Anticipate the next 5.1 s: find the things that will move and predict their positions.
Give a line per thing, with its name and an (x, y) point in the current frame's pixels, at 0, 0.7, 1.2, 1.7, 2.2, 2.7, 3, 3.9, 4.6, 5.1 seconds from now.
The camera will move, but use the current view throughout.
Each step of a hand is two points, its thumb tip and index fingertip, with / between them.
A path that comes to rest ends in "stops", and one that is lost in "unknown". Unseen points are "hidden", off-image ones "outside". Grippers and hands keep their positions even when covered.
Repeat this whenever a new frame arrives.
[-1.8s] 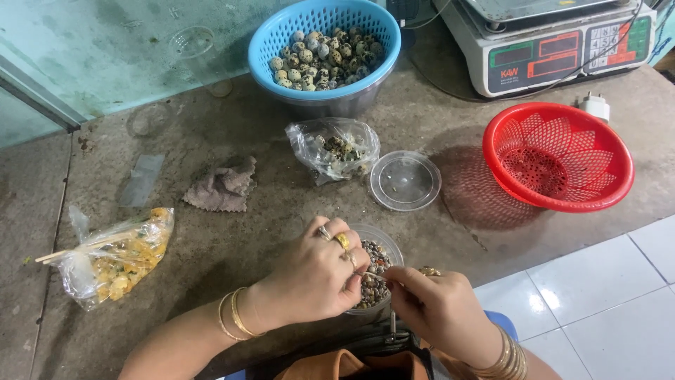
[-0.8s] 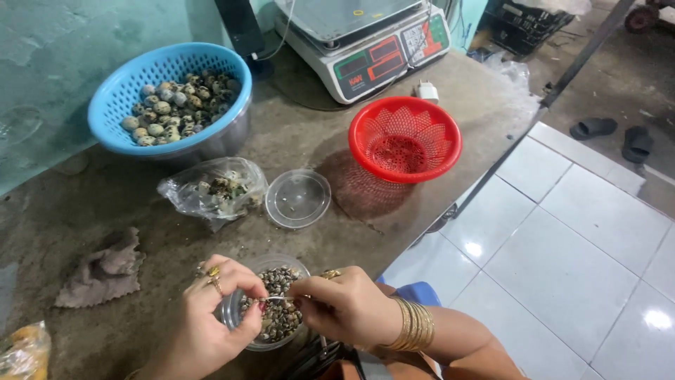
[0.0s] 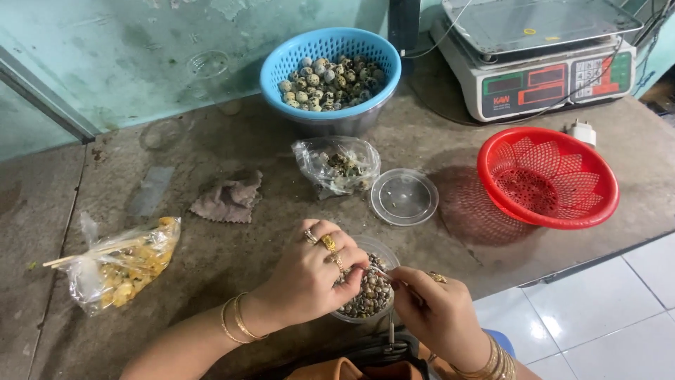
left hand: (361, 266)/(361, 264) (354, 262)/(349, 276) (364, 270)/(365, 267) (364, 261)/(366, 259) (369, 271)/(368, 265) (368, 276)/(370, 270) (369, 274)/(368, 266) (369, 272)/(367, 265) (365, 270)/(370, 265) (367, 279)/(369, 272)
right hand: (402, 285)/(393, 280) (391, 292)/(382, 283) (395, 286)/(385, 287) (396, 286)/(389, 281) (390, 281)/(382, 290) (391, 281)/(381, 290) (397, 277)/(387, 282) (403, 284)/(396, 280) (395, 290)/(386, 288) (387, 285)/(378, 298)

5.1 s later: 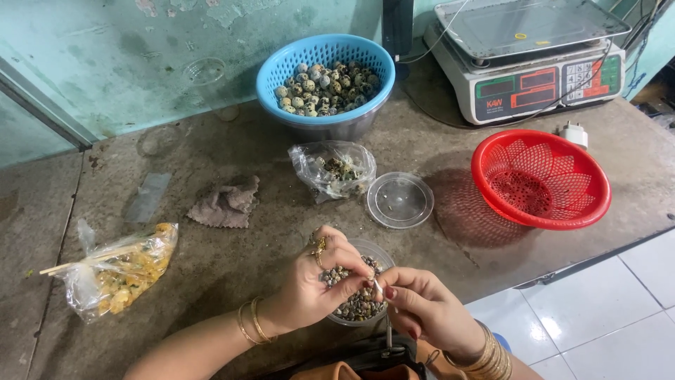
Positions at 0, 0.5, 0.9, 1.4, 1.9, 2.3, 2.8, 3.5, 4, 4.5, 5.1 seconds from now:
small white pick: (378, 287) (382, 288) (383, 279) (383, 280) (382, 281) (381, 280) (381, 286) (391, 282) (396, 277) (390, 276) (389, 274)
tiny snail shell: (372, 280) (373, 280) (372, 275) (372, 276) (371, 278) (372, 279) (373, 280) (368, 279) (360, 273) (366, 276) (366, 282)
right hand: (386, 288)/(376, 300) (391, 290)/(383, 303) (396, 286)/(385, 288) (400, 290)/(392, 287) (403, 294)/(394, 286) (396, 294)/(389, 287) (389, 289)/(382, 302) (403, 288)/(393, 291) (411, 285)/(403, 280) (408, 284)/(399, 279) (408, 281)/(398, 277)

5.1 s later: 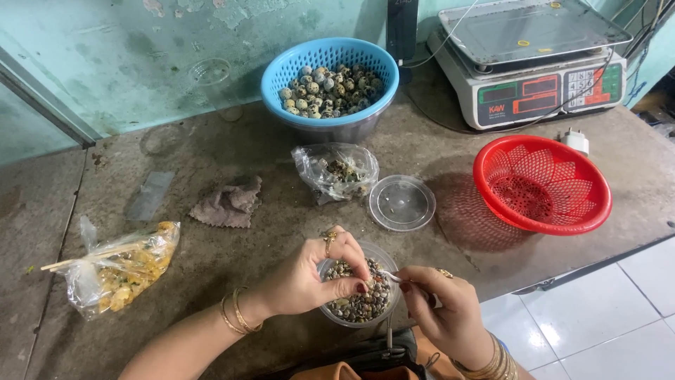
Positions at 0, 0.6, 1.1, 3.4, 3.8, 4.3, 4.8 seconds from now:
small white pick: (391, 277) (408, 272) (399, 239) (393, 244) (395, 244) (392, 250) (393, 253)
tiny snail shell: (369, 284) (331, 264) (320, 260) hidden hidden hidden hidden
left hand: (366, 287)/(365, 282) (327, 270)/(328, 263) (317, 268)/(316, 261) (338, 226)/(341, 233) (329, 182)/(343, 158) (361, 274)/(361, 283) (347, 264)/(354, 274)
right hand: (410, 284)/(400, 280) (424, 280)/(415, 277) (413, 250)/(404, 242) (407, 256)/(400, 251) (410, 257)/(404, 251) (410, 263)/(403, 257) (410, 264)/(403, 257)

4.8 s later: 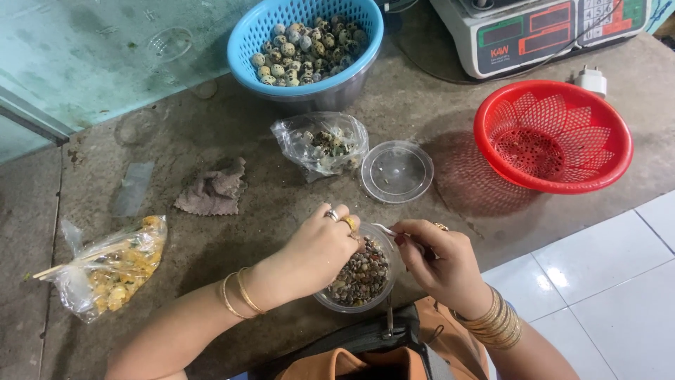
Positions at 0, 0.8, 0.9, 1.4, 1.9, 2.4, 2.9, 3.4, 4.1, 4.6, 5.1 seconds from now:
small white pick: (385, 229) (386, 231) (387, 232) (386, 239) (371, 254) (372, 256) (368, 262) (369, 267) (371, 263) (367, 265) (369, 269)
tiny snail shell: hidden hidden hidden hidden (355, 250) (356, 253) (357, 260) (358, 267) (357, 263) (357, 263) (359, 270)
left hand: (338, 243)/(347, 253) (345, 252)/(344, 261) (344, 253)/(344, 262) (353, 254)/(358, 252) (349, 251)/(352, 247) (352, 256)/(355, 252) (355, 265)/(357, 252) (353, 268)/(355, 263) (351, 264)/(352, 259) (355, 267)/(354, 258) (352, 271)/(351, 266)
right hand: (405, 239)/(396, 233) (406, 241)/(395, 235) (406, 241)/(395, 236) (405, 249)/(394, 242) (388, 265)/(380, 261) (389, 266)/(381, 263) (384, 276)/(376, 269) (379, 270)/(371, 282) (385, 270)/(374, 274) (384, 277)/(373, 276) (380, 270)/(372, 286)

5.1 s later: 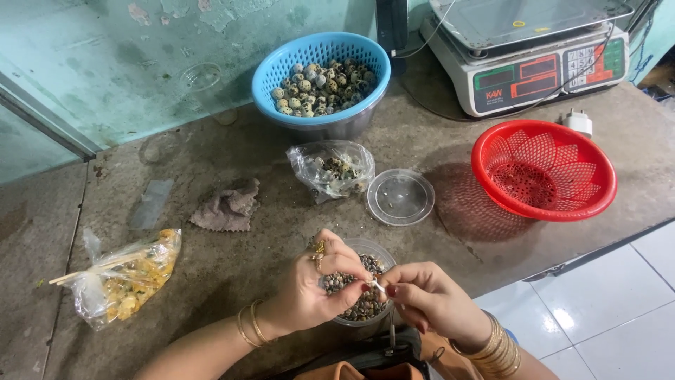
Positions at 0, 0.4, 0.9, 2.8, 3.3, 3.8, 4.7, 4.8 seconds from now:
small white pick: (379, 287) (383, 284) (377, 281) (390, 287) (393, 289) (388, 288) (373, 286) (373, 286)
right hand: (389, 288)/(381, 303) (395, 286)/(384, 294) (393, 295)/(387, 284) (406, 294)/(398, 298) (407, 295)/(399, 298) (404, 297)/(396, 293) (394, 296)/(380, 288) (393, 298)/(380, 289)

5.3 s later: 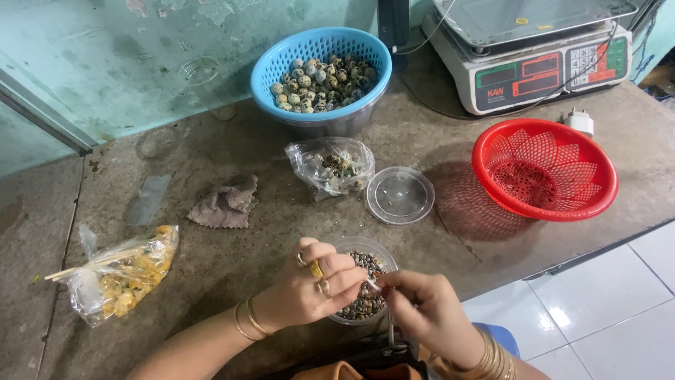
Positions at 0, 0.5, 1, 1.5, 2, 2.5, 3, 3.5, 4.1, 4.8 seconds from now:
left hand: (361, 285)/(363, 273) (363, 285)/(364, 285) (361, 288)/(364, 285) (363, 291)/(365, 287) (363, 289)/(365, 279) (365, 288)/(367, 286) (367, 287)/(365, 289) (363, 288)/(365, 286) stops
right hand: (388, 293)/(374, 293) (385, 289)/(374, 299) (395, 293)/(381, 292) (400, 299)/(387, 296) (393, 301)/(384, 289) (386, 292)/(373, 303) (392, 291)/(378, 287) (394, 293)/(387, 277) (390, 294)/(385, 275) (386, 289)/(381, 272)

